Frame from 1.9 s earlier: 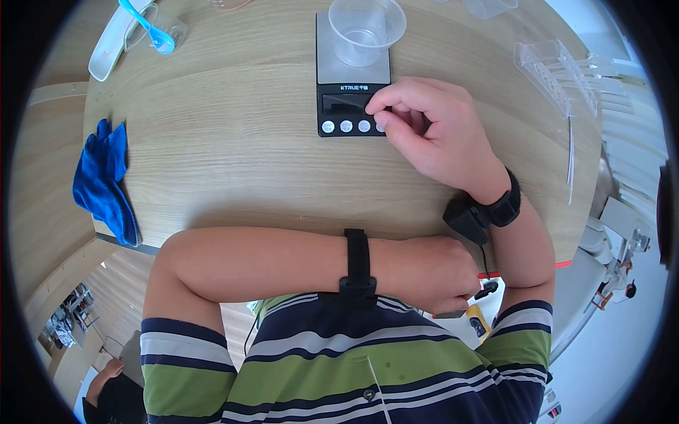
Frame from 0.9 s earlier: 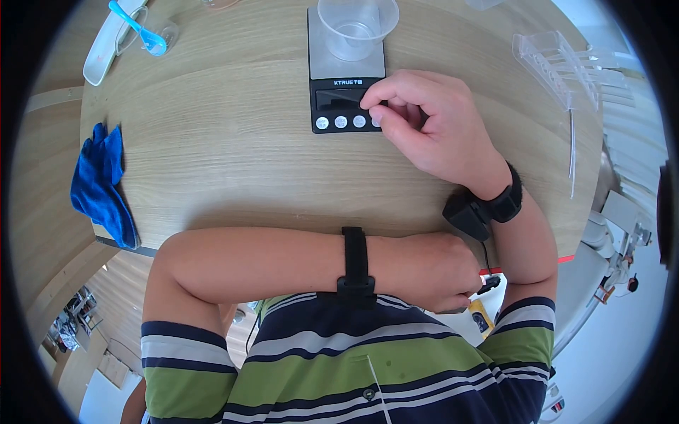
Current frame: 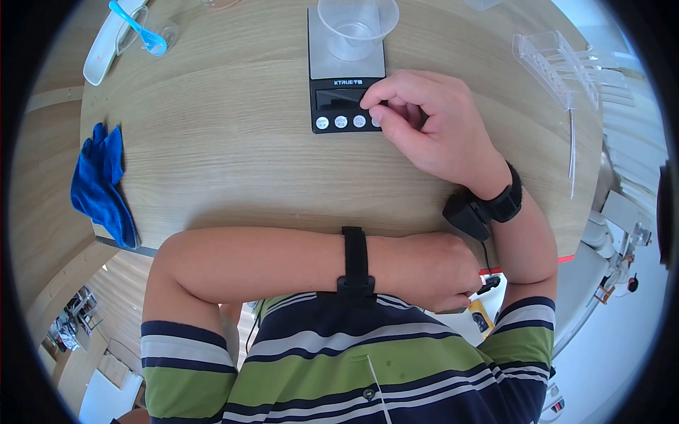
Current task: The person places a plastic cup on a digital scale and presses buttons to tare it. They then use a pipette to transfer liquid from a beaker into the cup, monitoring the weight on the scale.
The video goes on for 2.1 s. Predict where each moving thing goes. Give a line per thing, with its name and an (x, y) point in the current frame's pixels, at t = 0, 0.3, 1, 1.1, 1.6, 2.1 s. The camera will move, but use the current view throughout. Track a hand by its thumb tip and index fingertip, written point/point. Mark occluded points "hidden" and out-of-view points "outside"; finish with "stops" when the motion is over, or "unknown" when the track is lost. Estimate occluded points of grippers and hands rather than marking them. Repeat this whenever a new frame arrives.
left hand: (462, 302)/(449, 290) (461, 302)/(449, 290) (460, 301)/(456, 292) (461, 301)/(455, 293) (459, 299)/(457, 289) (471, 335)/(467, 310)

